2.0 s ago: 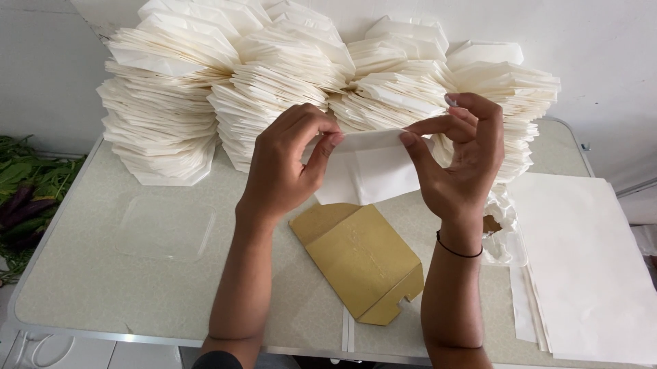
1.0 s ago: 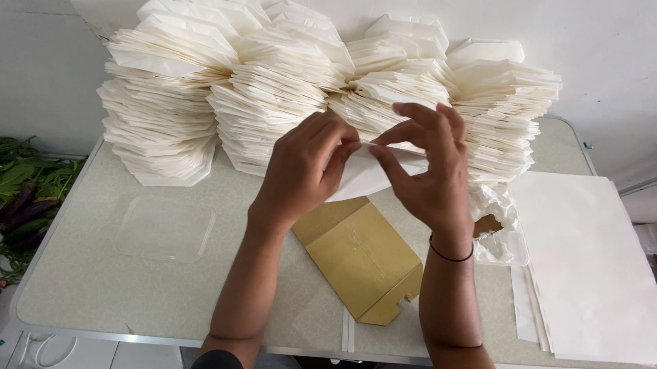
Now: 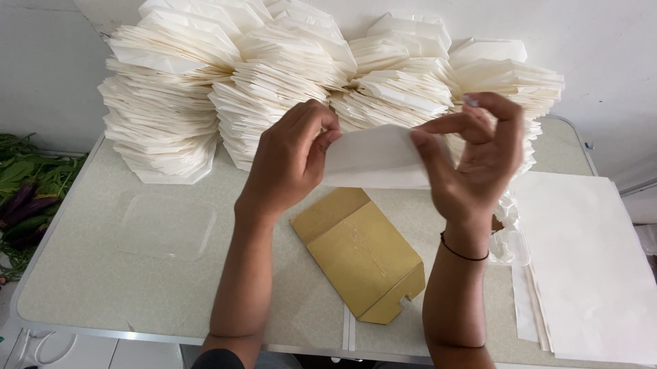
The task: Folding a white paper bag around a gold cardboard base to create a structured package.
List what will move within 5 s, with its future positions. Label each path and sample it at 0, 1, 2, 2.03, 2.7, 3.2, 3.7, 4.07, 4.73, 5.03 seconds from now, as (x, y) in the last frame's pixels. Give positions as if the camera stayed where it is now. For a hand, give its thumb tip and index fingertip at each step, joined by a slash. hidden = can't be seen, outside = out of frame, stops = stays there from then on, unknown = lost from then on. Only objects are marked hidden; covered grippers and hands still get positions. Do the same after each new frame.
folded white paper bag: (376, 159) (406, 61) (631, 44) (651, 51) (585, 147) (563, 147) stops
gold cardboard template: (358, 254) (358, 254) (358, 254) (358, 254) (358, 254) (358, 254) (358, 254) (358, 254) (358, 254) (347, 246)
left hand: (328, 129)/(329, 138) (413, 174)/(401, 163) (356, 154)/(337, 86) (356, 153)/(337, 87) (359, 156)/(358, 122) (358, 160)/(365, 131) (358, 167)/(369, 143) (362, 168)/(370, 141) (362, 307)/(364, 277) (381, 326)/(380, 299)
right hand: (413, 128)/(468, 106) (487, 120)/(499, 117) outside outside (619, 193)/(624, 157) (541, 170)/(573, 151) (572, 156)/(598, 144) (612, 240)/outside (610, 260)/(655, 242) (629, 272)/outside

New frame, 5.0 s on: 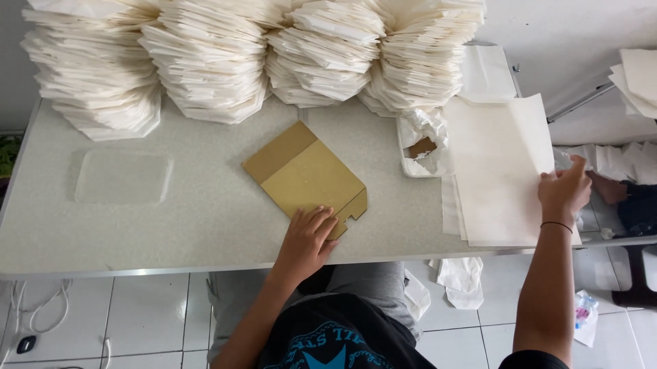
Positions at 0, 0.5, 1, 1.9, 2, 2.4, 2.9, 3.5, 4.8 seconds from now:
gold cardboard template: (306, 180) (309, 184) (284, 165) (290, 160) (309, 165) (316, 170) (308, 162) (319, 176) (321, 172)
white paper sheet: (505, 169) (548, 198) (481, 199) (356, 201) (357, 206) (270, 193) (304, 218) (308, 219) (310, 205)
left hand: (338, 241)/(336, 220) (313, 236)/(322, 226) (255, 222)/(267, 215) (272, 209)/(280, 208) (290, 212)/(297, 212) (305, 215)/(310, 215) (298, 207)/(303, 205) (307, 219)/(314, 216) (302, 226)/(281, 188)
right hand: (545, 176)/(573, 157) (625, 219)/(634, 201) unknown

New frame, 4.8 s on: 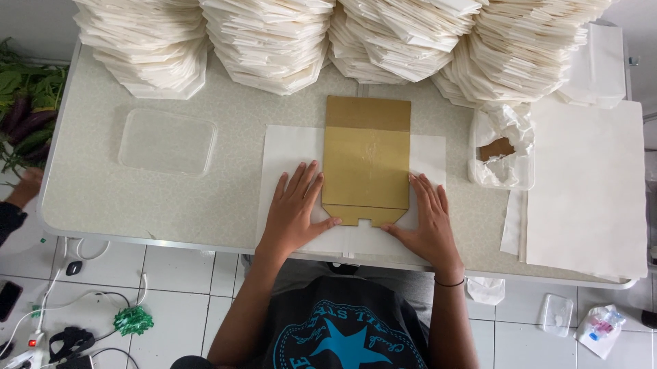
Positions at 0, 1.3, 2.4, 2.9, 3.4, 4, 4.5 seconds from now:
left hand: (342, 222)/(322, 176) (343, 226)/(320, 179) (338, 233)/(318, 179) (335, 233)/(317, 178) (336, 233)/(318, 179) (337, 233)/(319, 176) (330, 215)/(312, 175)
right hand: (380, 229)/(409, 177) (380, 233)/(408, 181) (377, 236)/(405, 183) (377, 235)/(404, 184) (377, 235)/(402, 189) (380, 235)/(408, 189) (388, 228)/(418, 192)

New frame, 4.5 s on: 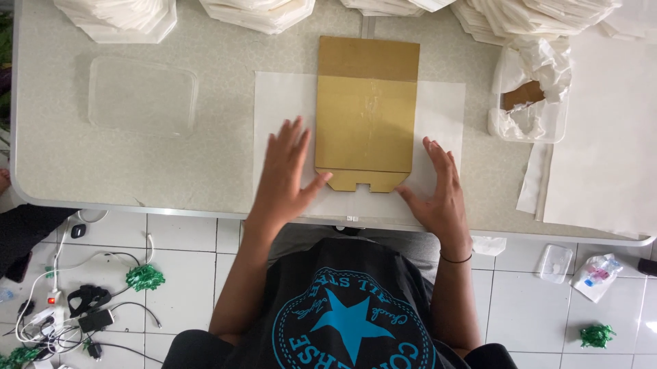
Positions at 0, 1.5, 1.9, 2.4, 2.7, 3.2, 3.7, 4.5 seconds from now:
gold cardboard template: (366, 113) (366, 113) (365, 112) (369, 61) stops
left hand: (332, 174)/(310, 128) (342, 183)/(321, 137) (343, 182)/(321, 136) (301, 176)/(269, 145) (291, 172)/(251, 149) (288, 164)/(256, 135) (335, 172)/(335, 141) (345, 147)/(342, 101)
right hand: (395, 187)/(431, 145) (383, 190)/(415, 140) (385, 189)/(413, 141) (421, 176)/(465, 148) (449, 177)/(494, 155) (439, 171)/(482, 150) (438, 165)/(475, 145) (418, 129)/(429, 87)

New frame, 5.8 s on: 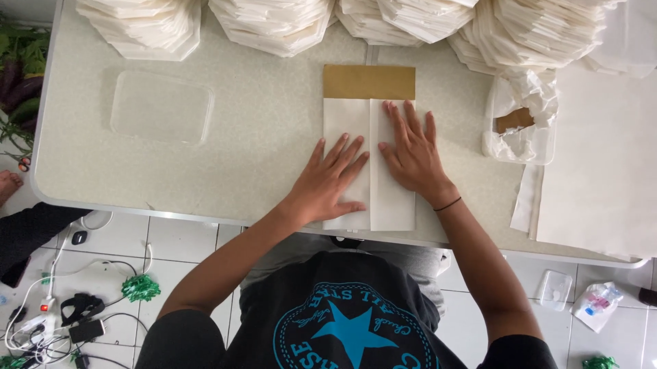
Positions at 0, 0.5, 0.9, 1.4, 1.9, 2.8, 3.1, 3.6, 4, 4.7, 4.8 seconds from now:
left hand: (366, 208)/(368, 157) (349, 155)/(352, 116) (357, 163)/(360, 121) (356, 164)/(372, 132) (353, 163)/(373, 137) (358, 166)/(367, 126) (361, 171)/(368, 127) (368, 189)/(375, 137) (364, 227)/(372, 161) (359, 228)/(367, 213) (360, 228)/(366, 219)
right hand: (381, 144)/(386, 105) (380, 142)/(387, 104) (376, 142)/(386, 103) (369, 145)/(381, 103) (356, 236)/(368, 191) (369, 173)/(380, 119) (365, 165)/(377, 119) (378, 155)/(390, 114) (378, 156)/(391, 115) (377, 157)/(387, 118) (377, 157)/(386, 118)

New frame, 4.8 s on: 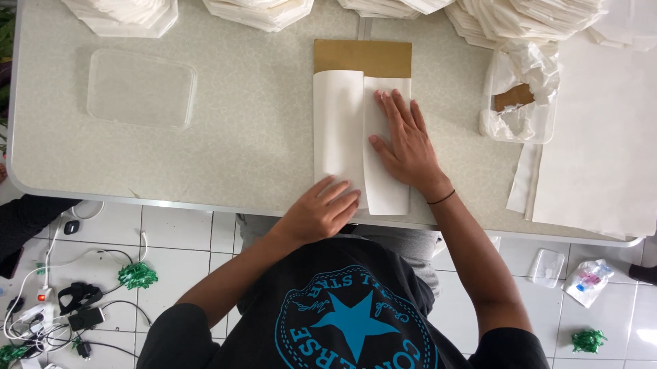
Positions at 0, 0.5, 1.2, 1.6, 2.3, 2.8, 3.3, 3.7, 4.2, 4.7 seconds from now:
left hand: (354, 212)/(360, 203) (340, 160)/(344, 140) (351, 145)/(354, 100) (344, 145)/(353, 101) (344, 144)/(363, 108) (344, 142)/(363, 111) stops
right hand: (371, 138)/(380, 97) (371, 137)/(381, 95) (359, 143)/(371, 96) (349, 145)/(365, 94) (348, 142)/(378, 85) (345, 133)/(363, 74) (372, 137)/(401, 89) (372, 191)/(394, 147) (385, 248)/(398, 211) (368, 148)/(387, 88)

